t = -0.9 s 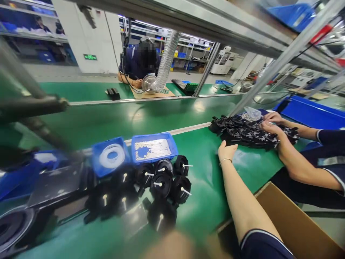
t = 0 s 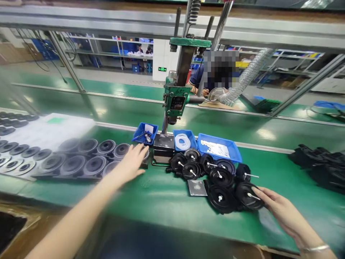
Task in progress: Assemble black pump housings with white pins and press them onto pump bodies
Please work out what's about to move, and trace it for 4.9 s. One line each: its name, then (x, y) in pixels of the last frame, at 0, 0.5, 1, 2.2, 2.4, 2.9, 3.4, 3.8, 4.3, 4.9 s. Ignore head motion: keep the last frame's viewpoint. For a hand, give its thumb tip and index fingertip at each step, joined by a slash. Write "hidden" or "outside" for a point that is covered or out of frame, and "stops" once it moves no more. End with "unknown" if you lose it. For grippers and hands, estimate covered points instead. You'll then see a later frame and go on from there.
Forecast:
black pump housing with white pin: (249, 196) (248, 193) (196, 186) (176, 186) (175, 195) (177, 198) (180, 197) (180, 198) (179, 197) (167, 162)
round grey pump body: (142, 154) (146, 164) (155, 187) (160, 196) (159, 198) (160, 200) (163, 202) (164, 203) (164, 202) (165, 170)
left hand: (144, 170)/(151, 148) (144, 174)/(152, 154) (158, 207)/(154, 170) (160, 208)/(155, 174) (160, 209)/(155, 174) (160, 210)/(156, 173) (160, 211)/(156, 173) (160, 211)/(156, 174) (160, 208)/(156, 173) (158, 175)/(159, 148)
right hand: (254, 191)/(251, 188) (267, 184)/(243, 176) (194, 171)/(184, 169) (163, 173)/(160, 171) (158, 182)/(158, 175) (157, 187)/(158, 176) (157, 187)/(160, 177) (157, 187)/(160, 177) (158, 187)/(159, 177) (209, 93)/(217, 74)

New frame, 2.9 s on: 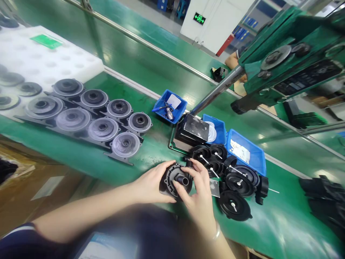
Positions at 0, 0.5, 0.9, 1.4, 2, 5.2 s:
black pump housing with white pin: (178, 181) (181, 181) (181, 181) (180, 180) (182, 147) outside
round grey pump body: (168, 184) (169, 185) (169, 185) (168, 183) (182, 158) outside
left hand: (174, 203)/(175, 161) (174, 204)/(175, 161) (173, 203)/(175, 162) (174, 201)/(175, 161) (193, 177)/(207, 143) unknown

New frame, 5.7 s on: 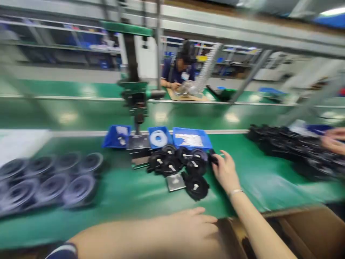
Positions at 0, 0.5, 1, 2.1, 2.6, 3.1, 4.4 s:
black pump housing with white pin: (213, 158) (219, 153) (222, 154) (140, 188) (138, 191) (138, 192) (149, 184)
round grey pump body: (80, 190) (80, 190) (99, 189) (97, 194) stops
left hand: (210, 246)/(212, 242) (98, 199)/(90, 174) (116, 183)/(112, 155) unknown
right hand: (213, 162)/(212, 156) (214, 158)/(213, 155) (221, 151)/(219, 143) (141, 179)/(138, 181) (140, 181)/(137, 182) (140, 182)/(137, 182) (153, 174)/(147, 177)

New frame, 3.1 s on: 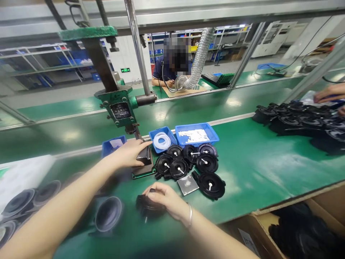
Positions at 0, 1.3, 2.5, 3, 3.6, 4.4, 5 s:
black pump housing with white pin: (150, 206) (160, 191) (172, 181) (173, 176) (160, 184) (164, 197) (166, 197)
round grey pump body: (108, 214) (108, 214) (108, 214) (134, 209) (140, 208) (137, 211) (137, 211)
left hand: (142, 163)/(152, 143) (147, 162)/(152, 144) (117, 224)/(128, 172) (140, 228)/(135, 185) (148, 223)/(135, 184) (146, 224)/(136, 186) (146, 224)/(137, 187)
right hand: (150, 196)/(147, 195) (162, 184)/(156, 188) (166, 179)/(162, 181) (161, 170)/(154, 174) (140, 183)/(138, 182) (140, 202)/(138, 192) (140, 201)/(141, 193)

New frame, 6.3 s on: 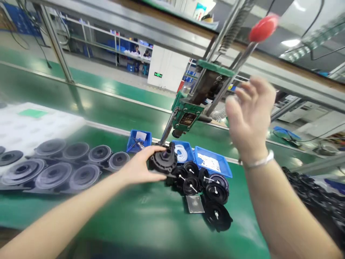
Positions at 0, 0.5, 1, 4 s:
press lever with red knob: (264, 29) (287, 90) (320, 174) hidden
black pump housing with white pin: (164, 160) (166, 146) (159, 143) (337, 228)
round grey pump body: (163, 169) (166, 152) (161, 151) (331, 235)
left hand: (163, 179)/(165, 152) (168, 159)/(170, 138) (168, 159)/(168, 139) unknown

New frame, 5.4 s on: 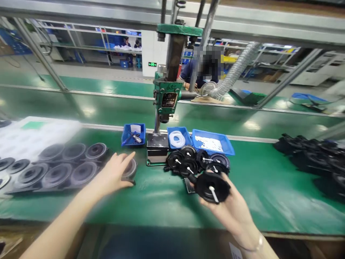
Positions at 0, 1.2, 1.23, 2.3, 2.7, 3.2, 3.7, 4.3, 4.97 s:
press lever with red knob: hidden hidden hidden hidden hidden hidden outside (293, 105) (288, 112)
black pump housing with white pin: (212, 188) (169, 184) (170, 185) (171, 191) (171, 191) (168, 190) (158, 138) (163, 134) (162, 133)
round grey pump body: (128, 169) (153, 194) (153, 194) (150, 194) (150, 194) (150, 195) (152, 146) (161, 138) (160, 139)
left hand: (133, 180)/(136, 153) (158, 207)/(152, 173) (158, 207)/(152, 173) (157, 208)/(153, 172) (158, 208)/(153, 172) (158, 211)/(158, 180) (157, 154)/(153, 131) (163, 144)/(160, 125) (161, 146)/(159, 126)
right hand: (222, 174)/(205, 171) (156, 178)/(156, 173) (155, 180)/(155, 175) (155, 185)/(157, 176) (155, 186)/(158, 176) (156, 186)/(159, 173) (211, 81)/(226, 55) (259, 97)/(297, 90) (218, 128)/(268, 125)

